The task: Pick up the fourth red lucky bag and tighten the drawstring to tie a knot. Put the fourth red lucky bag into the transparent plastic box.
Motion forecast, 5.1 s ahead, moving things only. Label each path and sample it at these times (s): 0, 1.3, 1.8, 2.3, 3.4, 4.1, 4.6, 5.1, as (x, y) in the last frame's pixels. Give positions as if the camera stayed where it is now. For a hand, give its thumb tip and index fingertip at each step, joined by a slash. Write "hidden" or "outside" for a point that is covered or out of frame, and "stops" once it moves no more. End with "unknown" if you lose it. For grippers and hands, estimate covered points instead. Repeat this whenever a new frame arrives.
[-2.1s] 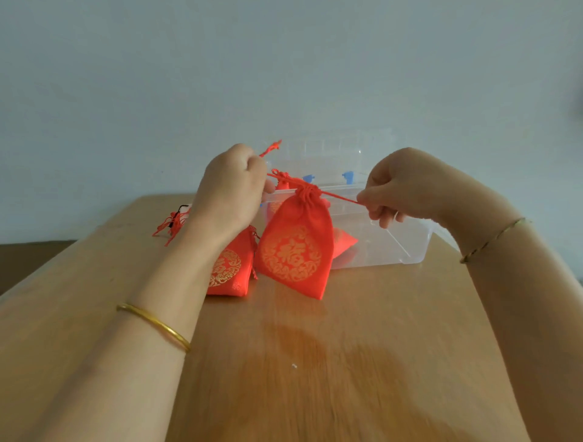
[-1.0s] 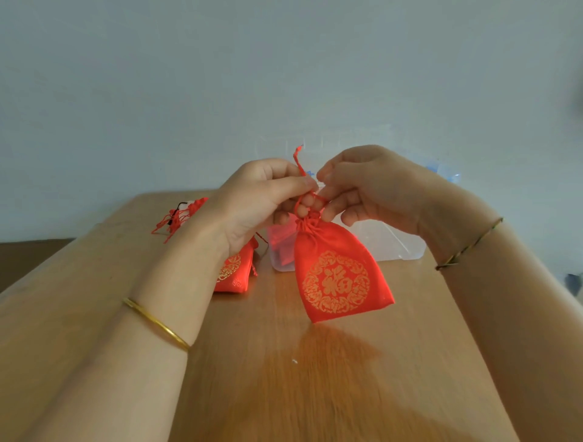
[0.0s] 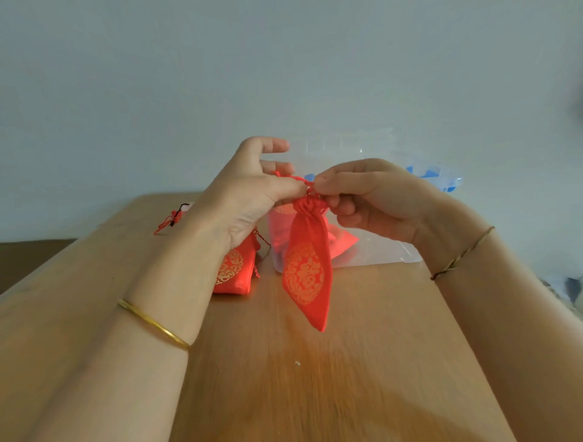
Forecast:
red lucky bag with gold emblem: (308, 262) (302, 234) (324, 169) (300, 195) stops
red lucky bag with gold emblem: (234, 269) (234, 269) (234, 269) (234, 269) (222, 258) (227, 266) (315, 261) (308, 263)
left hand: (313, 193)/(293, 145) (279, 162)/(281, 168) (254, 160)/(265, 155) (246, 179)/(261, 169) (211, 231)/(204, 222) (223, 239)/(242, 225) (283, 239)/(291, 228) (273, 236)/(279, 225)
right hand: (312, 191)/(318, 196) (283, 199)/(312, 184) (347, 136)/(340, 124) (306, 171)/(307, 172) (300, 226)/(290, 233) (318, 251)/(312, 243) (363, 231)/(351, 245) (372, 217)/(364, 239)

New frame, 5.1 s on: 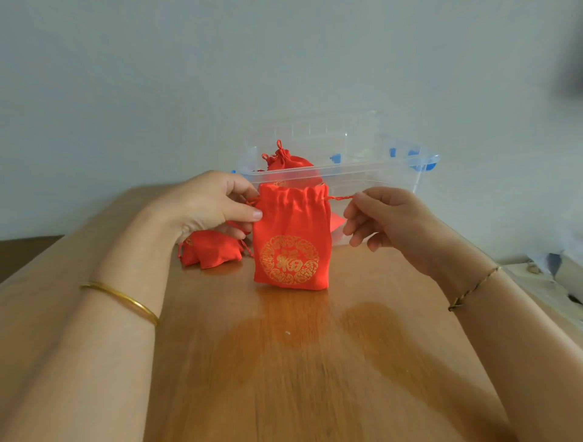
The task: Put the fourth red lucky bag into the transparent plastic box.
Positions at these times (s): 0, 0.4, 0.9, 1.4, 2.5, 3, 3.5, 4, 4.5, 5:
red lucky bag with gold emblem: (292, 239) (299, 238) (304, 228) (304, 242) (283, 239) (302, 260) (308, 252) (313, 238) (311, 254) (309, 254)
left hand: (260, 217)/(265, 205) (248, 203)/(251, 205) (218, 176)/(214, 184) (276, 130)/(294, 142) (294, 173)/(304, 158) (311, 167)/(330, 138) (297, 162)/(309, 163) (277, 153)/(265, 166) (323, 190)/(323, 196) (305, 181)/(305, 181)
right hand: (353, 194)/(346, 216) (366, 190)/(350, 201) (387, 192)/(380, 194) (358, 133)/(342, 144) (325, 184)/(314, 204) (311, 183)/(296, 188) (339, 168)/(338, 176) (343, 179)/(352, 186) (329, 159)/(323, 174) (317, 195)/(321, 180)

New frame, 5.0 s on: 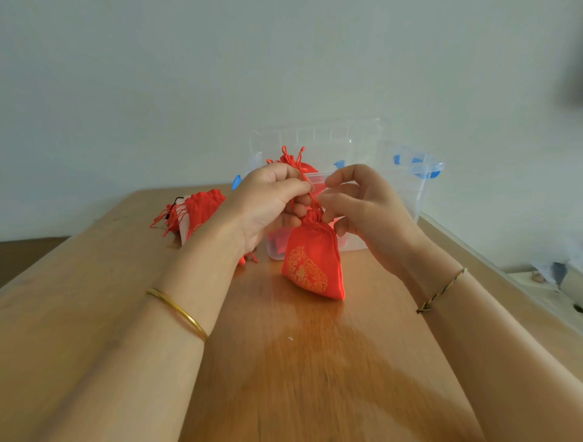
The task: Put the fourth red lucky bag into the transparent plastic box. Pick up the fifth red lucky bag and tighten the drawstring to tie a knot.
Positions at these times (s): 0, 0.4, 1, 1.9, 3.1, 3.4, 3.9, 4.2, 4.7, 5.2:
red lucky bag with gold emblem: (314, 260) (314, 258) (312, 258) (313, 246) (281, 167) (288, 168) stops
small plain red drawstring bag: (238, 257) (238, 257) (238, 257) (238, 257) (225, 253) (223, 252) (275, 254) (325, 251) (349, 262) (333, 271)
left hand: (311, 187)/(311, 187) (310, 188)/(310, 187) (301, 186)/(306, 176) (293, 185)/(292, 188) (223, 230)/(214, 215) (209, 227)/(214, 225) (266, 225)/(267, 223) (301, 242)/(301, 230) (289, 244)/(299, 247) (259, 240)/(256, 250)
right hand: (322, 201)/(327, 187) (330, 200)/(325, 186) (318, 199)/(316, 204) (342, 197)/(343, 208) (298, 164)/(301, 158) (297, 134)/(294, 132) (278, 240)/(277, 226) (330, 240)/(335, 244) (367, 244)/(365, 246) (384, 231)/(386, 240)

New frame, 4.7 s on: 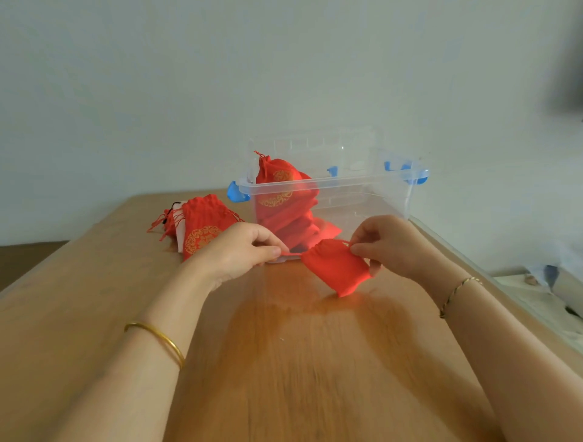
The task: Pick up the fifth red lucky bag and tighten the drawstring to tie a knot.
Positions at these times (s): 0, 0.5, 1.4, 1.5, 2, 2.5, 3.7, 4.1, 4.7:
small plain red drawstring bag: (338, 265) (324, 274) (308, 275) (312, 272) (323, 270) (319, 253) (308, 256) (310, 270) (311, 277)
left hand: (281, 248)/(290, 251) (252, 244)/(250, 254) (331, 212)/(328, 219) (331, 208)/(327, 214) (325, 199)/(333, 203) (314, 216)/(326, 206) (293, 189)/(293, 206) (312, 192)/(311, 214) (327, 227)/(323, 234)
right hand: (357, 248)/(355, 250) (373, 235)/(375, 244) (331, 184)/(327, 195) (334, 174)/(324, 186) (331, 204)/(331, 221) (353, 204)/(333, 212) (357, 238)/(361, 252) (349, 225)/(345, 237) (329, 211)/(319, 225)

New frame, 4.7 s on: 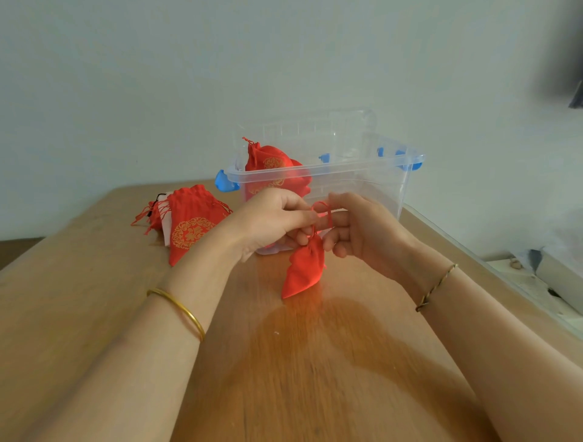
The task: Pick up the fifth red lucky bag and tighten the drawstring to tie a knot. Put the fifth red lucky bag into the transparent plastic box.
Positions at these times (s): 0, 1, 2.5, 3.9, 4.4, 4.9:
small plain red drawstring bag: (305, 267) (299, 261) (316, 226) (348, 217) stops
large red lucky bag with gold emblem: (195, 226) (195, 226) (195, 226) (238, 286) (276, 307) (278, 311)
left hand: (322, 215)/(318, 222) (299, 204)/(297, 205) (291, 195)/(290, 193) (223, 243)/(212, 241) (271, 251)/(274, 247) (263, 252)/(267, 249)
right hand: (323, 199)/(313, 213) (309, 226)/(316, 236) (311, 223)/(314, 214) (256, 273)/(258, 266) (312, 251)/(291, 236) (315, 242)/(314, 252)

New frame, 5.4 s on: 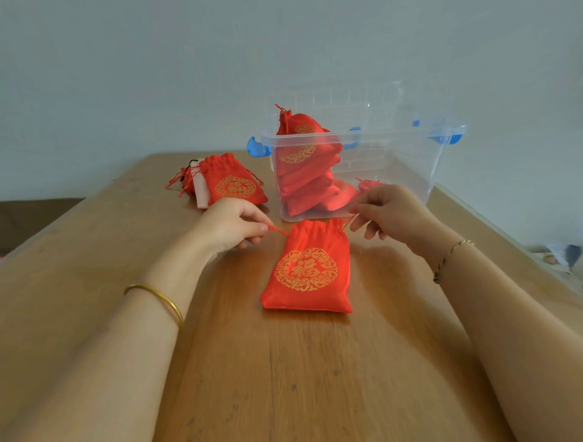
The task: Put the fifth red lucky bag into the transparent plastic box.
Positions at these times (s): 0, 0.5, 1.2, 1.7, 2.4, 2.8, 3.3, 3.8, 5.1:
large red lucky bag with gold emblem: (309, 267) (310, 257) (309, 241) (310, 228) (297, 200) (297, 197) (308, 208) (327, 195) (339, 215)
left hand: (266, 226)/(273, 225) (250, 203)/(253, 222) (237, 138)/(239, 161) (327, 116)/(327, 124) (306, 110)/(309, 105) (316, 120)/(329, 93) (315, 109)/(324, 98) (292, 123)/(287, 148) (340, 138)/(337, 141)
right hand: (358, 207)/(350, 215) (364, 196)/(367, 217) (389, 145)/(383, 169) (329, 69)/(328, 99) (307, 119)/(319, 139) (315, 110)/(306, 122) (323, 118)/(321, 131) (377, 104)/(378, 121) (347, 154)/(347, 145)

